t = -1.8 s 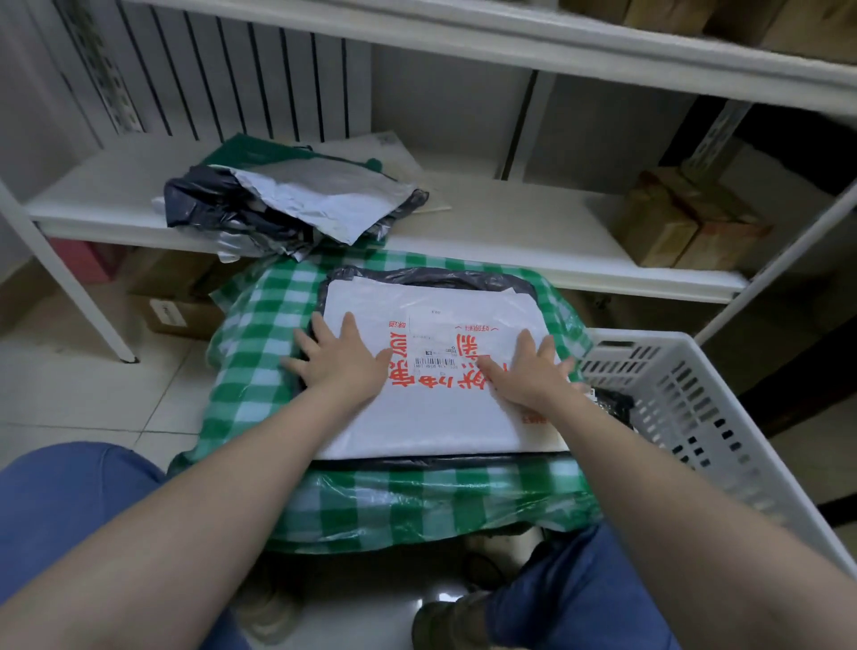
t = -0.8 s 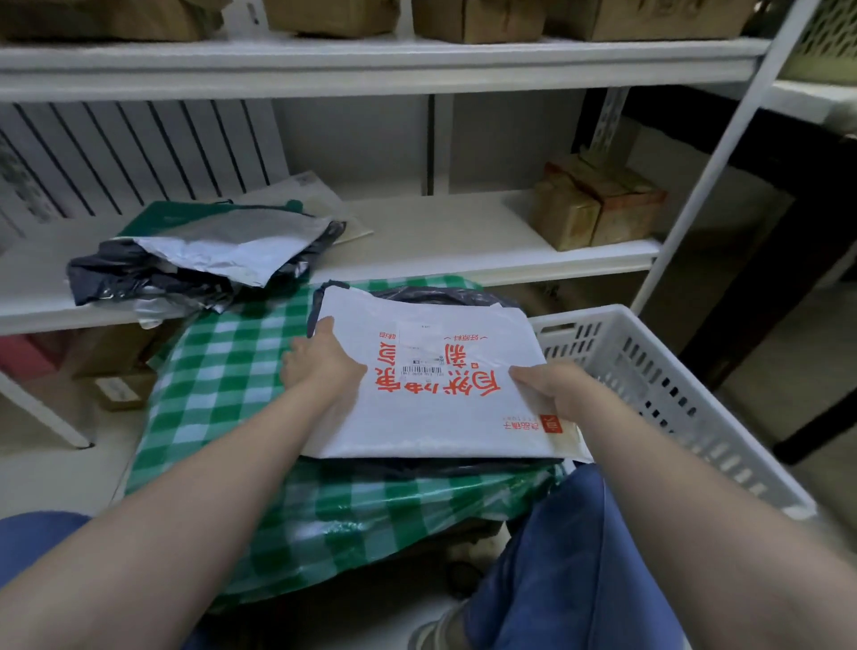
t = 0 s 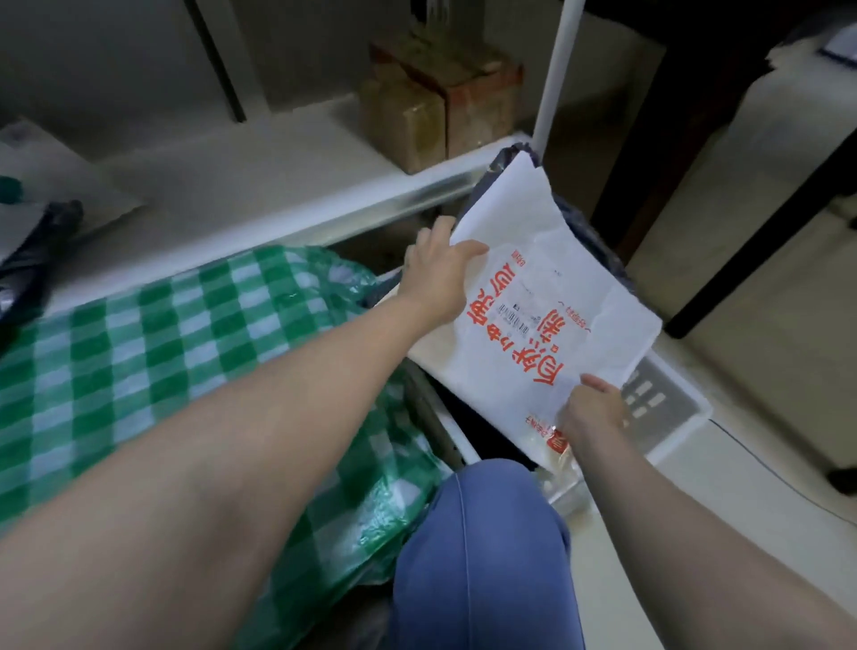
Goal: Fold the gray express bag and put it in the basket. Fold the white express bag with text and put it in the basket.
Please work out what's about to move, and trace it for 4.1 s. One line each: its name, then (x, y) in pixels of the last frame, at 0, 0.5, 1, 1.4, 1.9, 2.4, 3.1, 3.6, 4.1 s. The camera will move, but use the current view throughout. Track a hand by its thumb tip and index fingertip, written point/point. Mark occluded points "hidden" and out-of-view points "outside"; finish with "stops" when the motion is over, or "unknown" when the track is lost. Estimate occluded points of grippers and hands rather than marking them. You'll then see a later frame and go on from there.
white bag with red text stacked on a dark bag: (529, 315) (537, 376) (522, 405) (457, 407) stops
plain white express bag with label: (16, 228) (16, 228) (16, 228) (16, 228) (16, 228) (16, 228) (2, 261) (115, 183) (128, 192)
left hand: (457, 286)/(484, 238) (473, 346)/(507, 321) (445, 383)/(455, 373) (452, 361)/(447, 345) (165, 356)/(173, 334) (11, 475)/outside outside outside outside
right hand: (575, 395)/(579, 375) (536, 452)/(532, 456) (490, 482)/(517, 488) (484, 419)/(497, 433) (288, 324)/(308, 344) outside outside outside (209, 257)/(308, 223)

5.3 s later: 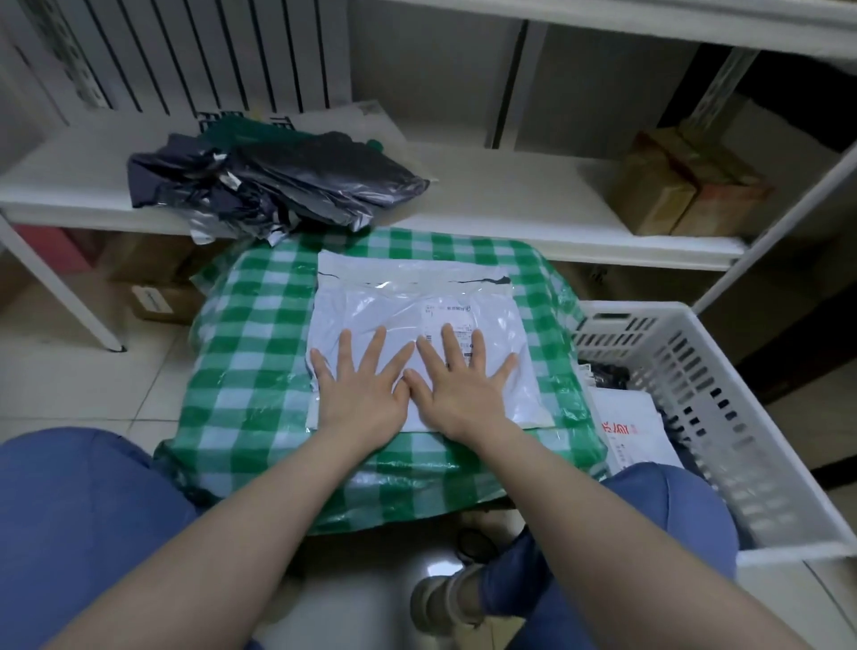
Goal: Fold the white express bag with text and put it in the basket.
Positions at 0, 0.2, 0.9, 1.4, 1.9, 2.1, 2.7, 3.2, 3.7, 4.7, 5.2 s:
silver-gray express bag: (332, 177) (332, 177) (332, 177) (332, 177) (332, 177) (332, 177) (306, 140) (394, 180) (425, 184) (489, 177) (481, 191)
crumpled dark gray express bag: (201, 185) (201, 185) (201, 185) (201, 185) (201, 185) (201, 185) (223, 197) (300, 215) (346, 226) (393, 216) (378, 248)
left hand: (406, 372)/(408, 334) (406, 371)/(396, 333) (394, 305)/(383, 273) (395, 306)/(384, 277) (389, 327)/(377, 291) (366, 297)/(350, 261) (360, 314)/(339, 273) (379, 259)/(315, 232) (348, 246)/(340, 198) (364, 167)/(353, 134) (420, 230)/(374, 213)
right hand: (408, 369)/(424, 333) (426, 366)/(444, 331) (411, 305)/(429, 278) (411, 307)/(429, 282) (421, 324)/(438, 305) (395, 273)/(407, 249) (365, 194)/(375, 187) (454, 219)/(459, 214) (479, 209)/(484, 211) (545, 224)/(554, 229) (444, 252)/(457, 210)

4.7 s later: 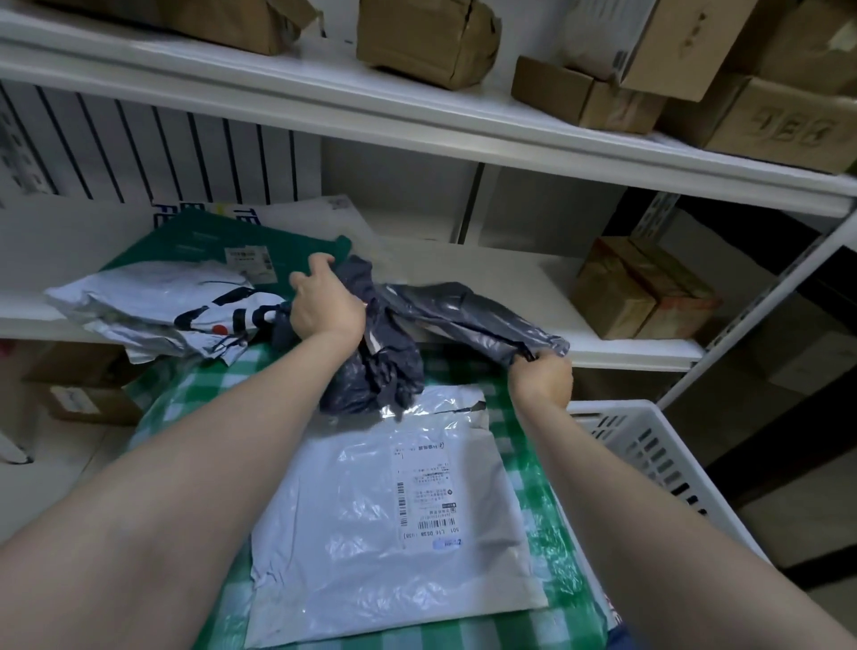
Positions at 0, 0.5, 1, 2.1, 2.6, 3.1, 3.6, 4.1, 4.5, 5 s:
silver-gray express bag: (469, 319) (465, 331) (490, 328) (476, 337) (484, 251) (385, 453) (385, 475) (380, 476) (389, 480) (400, 489)
crumpled dark gray express bag: (364, 342) (346, 372) (312, 333) (318, 349) stops
left hand: (334, 297)/(324, 262) (393, 353)/(343, 332) (321, 328)/(331, 318) (400, 297)/(420, 283) (358, 313)/(373, 317) (263, 533)/(246, 517) (420, 511)/(385, 454) (410, 514)/(363, 465) (361, 500)/(328, 457) (311, 392)/(266, 389)
right hand: (523, 353)/(531, 355) (418, 375)/(431, 328) (471, 343)/(459, 334) (577, 356)/(603, 271) (553, 354)/(605, 367) (498, 461)/(514, 482) (517, 521)/(518, 511) (528, 474)/(536, 503) (515, 496)/(531, 511) (484, 381)/(490, 405)

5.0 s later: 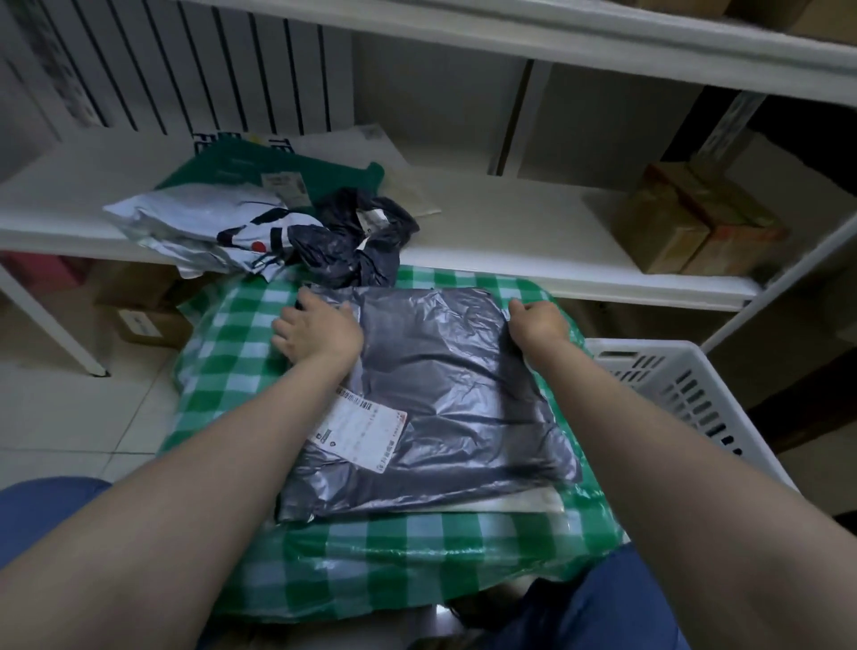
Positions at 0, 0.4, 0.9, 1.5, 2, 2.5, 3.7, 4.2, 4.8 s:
silver-gray express bag: (426, 399) (426, 400) (414, 417) (409, 415) stops
left hand: (342, 301)/(301, 297) (311, 287)/(287, 295) (306, 281)/(301, 289) (397, 363)/(385, 326) (393, 359)/(378, 323) (394, 360)/(379, 325) (413, 433)/(391, 387) (413, 436)/(383, 380) (413, 354)/(393, 317)
right hand: (512, 298)/(517, 324) (484, 292)/(479, 309) (501, 300)/(504, 319) (403, 369)/(422, 329) (402, 360)/(421, 328) (402, 361)/(421, 329) (416, 432)/(446, 385) (420, 435)/(446, 392) (420, 347)/(445, 322)

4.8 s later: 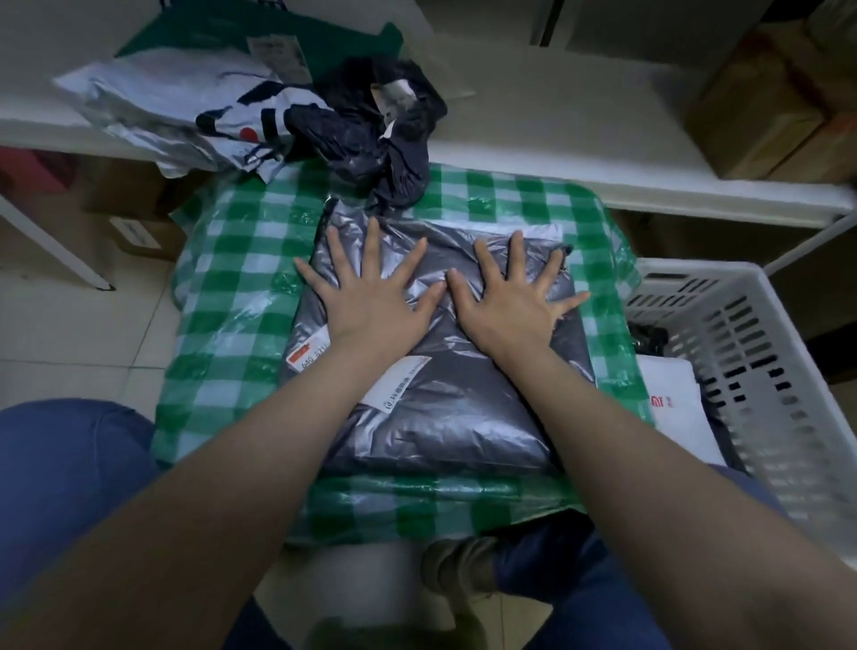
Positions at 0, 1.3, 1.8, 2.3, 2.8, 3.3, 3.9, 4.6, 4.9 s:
left hand: (444, 278)/(419, 233) (443, 283)/(418, 242) (448, 363)/(421, 313) (452, 364)/(418, 311) (454, 356)/(422, 298) (455, 280)/(435, 230) (454, 279)/(434, 237) stops
right hand: (452, 270)/(481, 239) (451, 275)/(479, 245) (451, 353)/(485, 307) (457, 354)/(490, 308) (463, 335)/(489, 308) (461, 269)/(487, 236) (460, 269)/(484, 242) stops

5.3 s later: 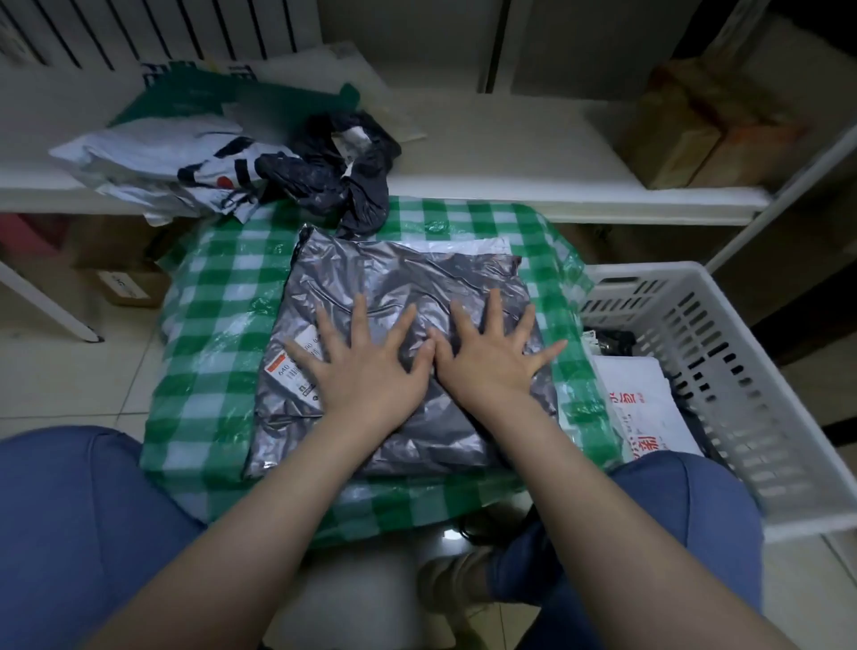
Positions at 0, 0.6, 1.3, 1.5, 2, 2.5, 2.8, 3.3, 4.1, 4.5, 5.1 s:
silver-gray express bag: (404, 355) (406, 359) (417, 378) stops
crumpled dark gray express bag: (337, 168) (337, 168) (332, 154) (339, 126) (432, 160) (483, 185) (466, 175) (447, 169) (413, 169) (402, 185) (392, 208)
left hand: (431, 336)/(412, 299) (421, 334)/(398, 294) (384, 282)/(375, 245) (387, 285)/(377, 250) (334, 154)/(290, 167) (369, 197)/(357, 183) (322, 207)/(308, 186) (344, 35)/(384, 122) (384, 148)/(371, 129) (328, 181)/(350, 186) (337, 208)/(373, 207)
right hand: (433, 326)/(455, 293) (438, 327)/(456, 312) (333, 227)/(329, 212) (351, 175)/(354, 150) (495, 142)/(499, 125) (555, 190)/(558, 180) (579, 177)/(584, 167) (503, 180)/(489, 153) (484, 180)/(506, 188) (496, 195)/(482, 237) (480, 169)/(448, 197)

